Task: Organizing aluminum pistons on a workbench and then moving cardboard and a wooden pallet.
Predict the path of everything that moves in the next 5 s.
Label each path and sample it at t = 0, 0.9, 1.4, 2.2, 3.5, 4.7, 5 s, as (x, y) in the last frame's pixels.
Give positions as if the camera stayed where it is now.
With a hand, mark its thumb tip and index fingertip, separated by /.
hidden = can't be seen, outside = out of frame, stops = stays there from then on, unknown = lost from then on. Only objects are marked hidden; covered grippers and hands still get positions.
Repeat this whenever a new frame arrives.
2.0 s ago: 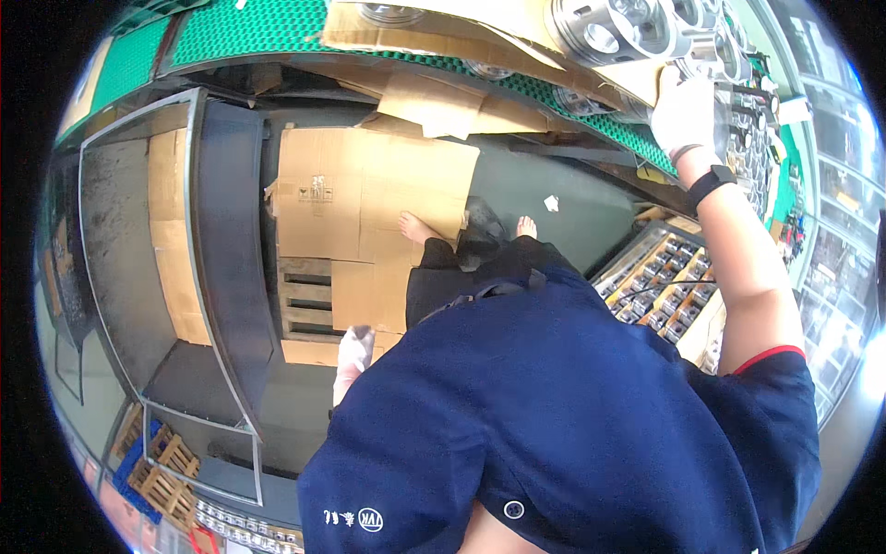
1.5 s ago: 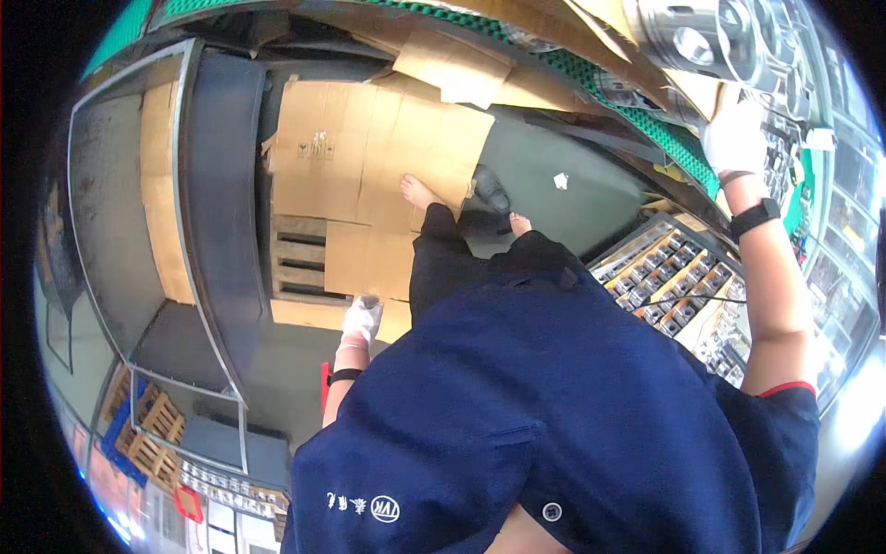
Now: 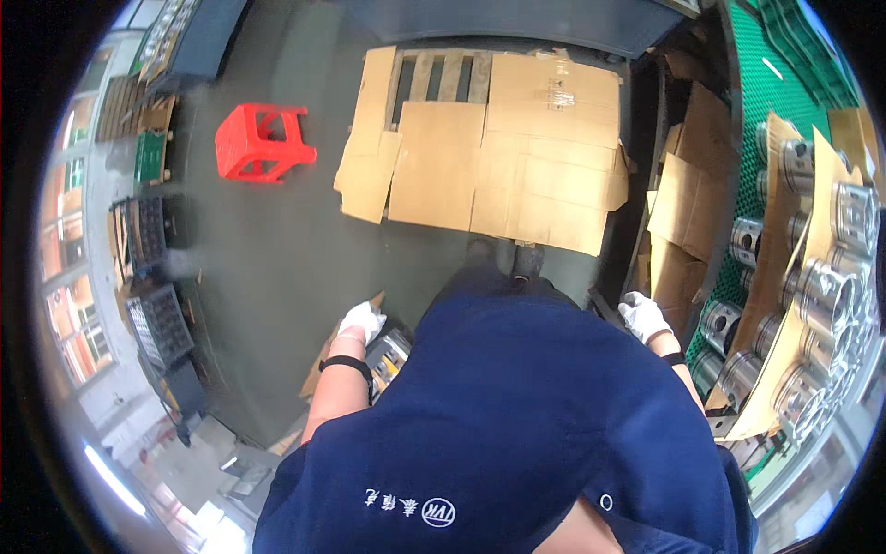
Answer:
torn plain cardboard sheets: (368, 145) (368, 145) (368, 145) (367, 153) (362, 174) (362, 157) (335, 151)
left hand: (383, 319)/(374, 313) (360, 268)/(362, 264) (274, 201)/(281, 187) (379, 161)/(362, 155) (372, 227)/(356, 224) (359, 192)/(360, 193) (312, 182)/(317, 180)
right hand: (620, 306)/(624, 300) (582, 272)/(586, 271) (548, 267)/(551, 267) (492, 204)/(496, 202) (503, 207)/(509, 204) (533, 191)/(539, 188) (545, 172)/(550, 169)

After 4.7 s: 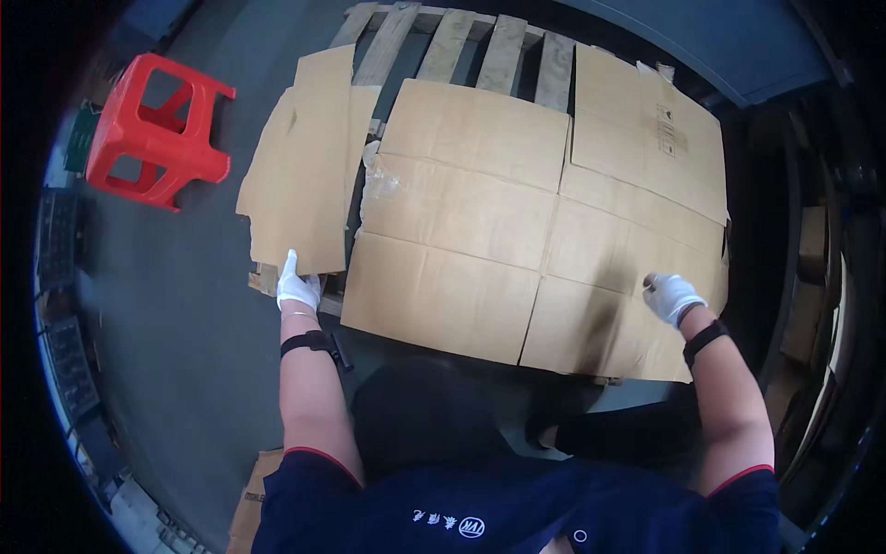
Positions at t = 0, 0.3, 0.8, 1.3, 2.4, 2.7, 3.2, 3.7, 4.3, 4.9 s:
torn plain cardboard sheets: (305, 173) (225, 122) (78, 164) (167, 127) (156, 153) (206, 142) (484, 240) (467, 279) (407, 219) (489, 327)
small taped cardboard sheet: (648, 127) (648, 127) (648, 127) (650, 133) (662, 132) (635, 197) (586, 318) (586, 318) (533, 312) (540, 271)
left hand: (291, 251)/(294, 251) (177, 214)/(189, 210) (76, 316)/(73, 272) (133, 323)/(107, 294) (137, 335)/(109, 310) (150, 271)/(163, 239) (396, 292)/(398, 286) (368, 361)/(364, 352) (282, 333)/(285, 312) (344, 316)/(342, 307)
right hand: (648, 293)/(649, 286) (666, 259)/(666, 254) (644, 187)/(643, 173) (615, 164)/(595, 139) (577, 147)/(581, 134) (537, 267)/(530, 255) (673, 292)/(675, 295) (644, 278)/(635, 303) (605, 281)/(602, 290) (626, 273)/(604, 279)

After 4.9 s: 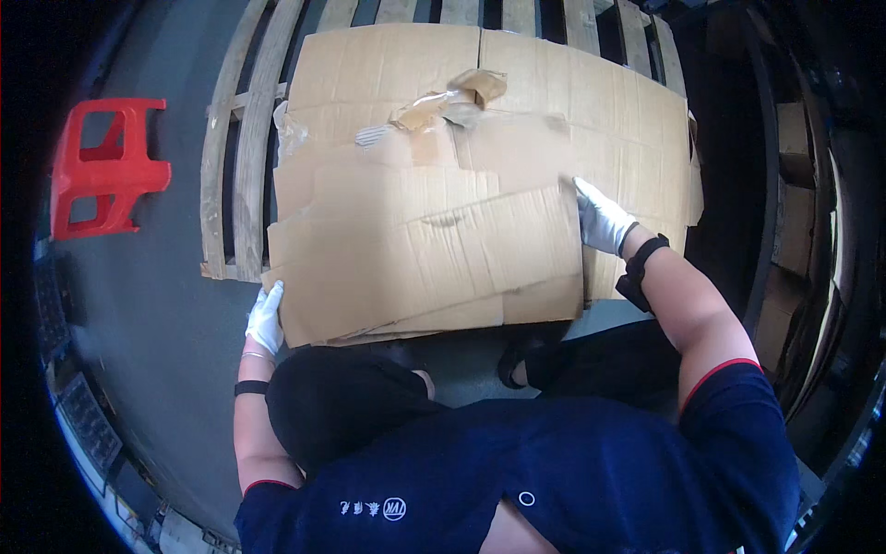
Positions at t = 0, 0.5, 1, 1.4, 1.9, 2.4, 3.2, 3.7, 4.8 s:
torn plain cardboard sheets: (422, 263) (431, 142) (841, 318) (844, 270) (849, 298) (843, 262) hidden hidden hidden
small taped cardboard sheet: (440, 187) (528, 45) (829, 227) (822, 213) (837, 229) (818, 214) hidden hidden hidden
large flattened cardboard box: (533, 104) (533, 104) (533, 104) (533, 104) (533, 104) (493, 168) (533, 200) (498, 174) (559, 71)
left hand: (279, 282)/(282, 274) (158, 190)/(173, 169) (446, 60)/(460, 48) (259, 198)/(265, 200) (270, 241)/(274, 240) (255, 253)/(266, 252) (340, 370)/(348, 303) (327, 219)/(301, 187) (160, 167)/(185, 128)
right hand: (570, 180)/(550, 192) (622, 156)/(605, 127) (799, 416)/(800, 400) (826, 359)/(820, 352) (817, 284)/(816, 269) (765, 194)/(738, 214) (632, 306)/(632, 289) (612, 319)/(601, 310) (776, 233)/(765, 206)

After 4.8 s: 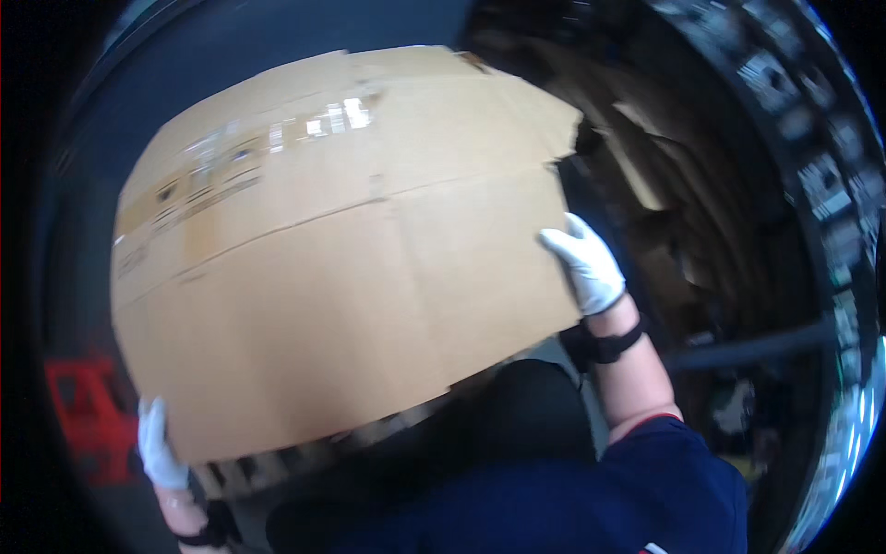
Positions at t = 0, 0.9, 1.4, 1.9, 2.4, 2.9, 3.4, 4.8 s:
large flattened cardboard box: (346, 242) (697, 163) (673, 162) stops
wooden pallet: (284, 464) (284, 464) (284, 464) (284, 464) (257, 321) (266, 306) (262, 303) (110, 401)
left hand: (156, 400)/(160, 374) (278, 291)/(282, 263) (232, 469)/(228, 458) (209, 485)/(202, 487) (196, 460)/(180, 470) (203, 459)/(188, 468) (195, 453)/(191, 457) unknown
right hand: (548, 232)/(538, 215) (765, 265)/(756, 259) (510, 329)/(515, 330) unknown

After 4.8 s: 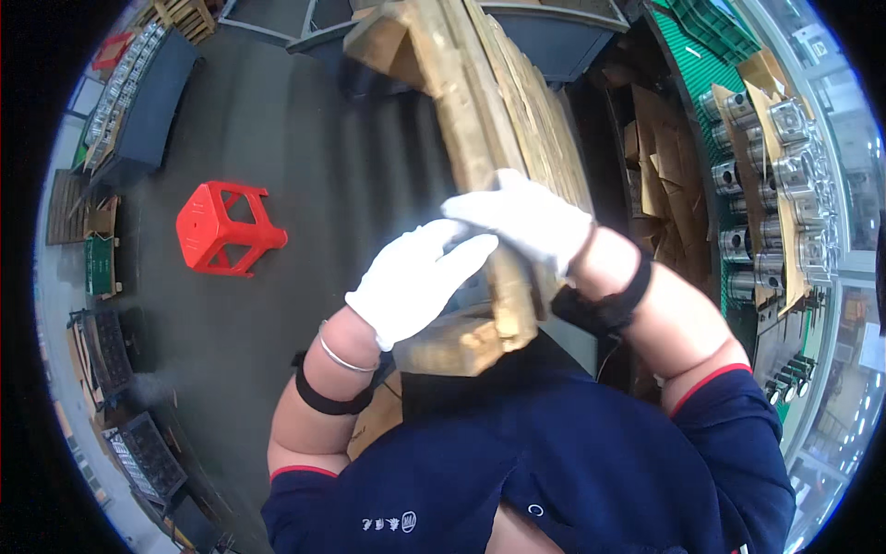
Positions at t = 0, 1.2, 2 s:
wooden pallet: (505, 166) (631, 166) (652, 172)
left hand: (484, 255)/(482, 236) (576, 165)/(572, 165) (574, 9)/(567, 4)
right hand: (468, 220)/(479, 207) (806, 207)/(801, 186) (811, 206)/(798, 207)

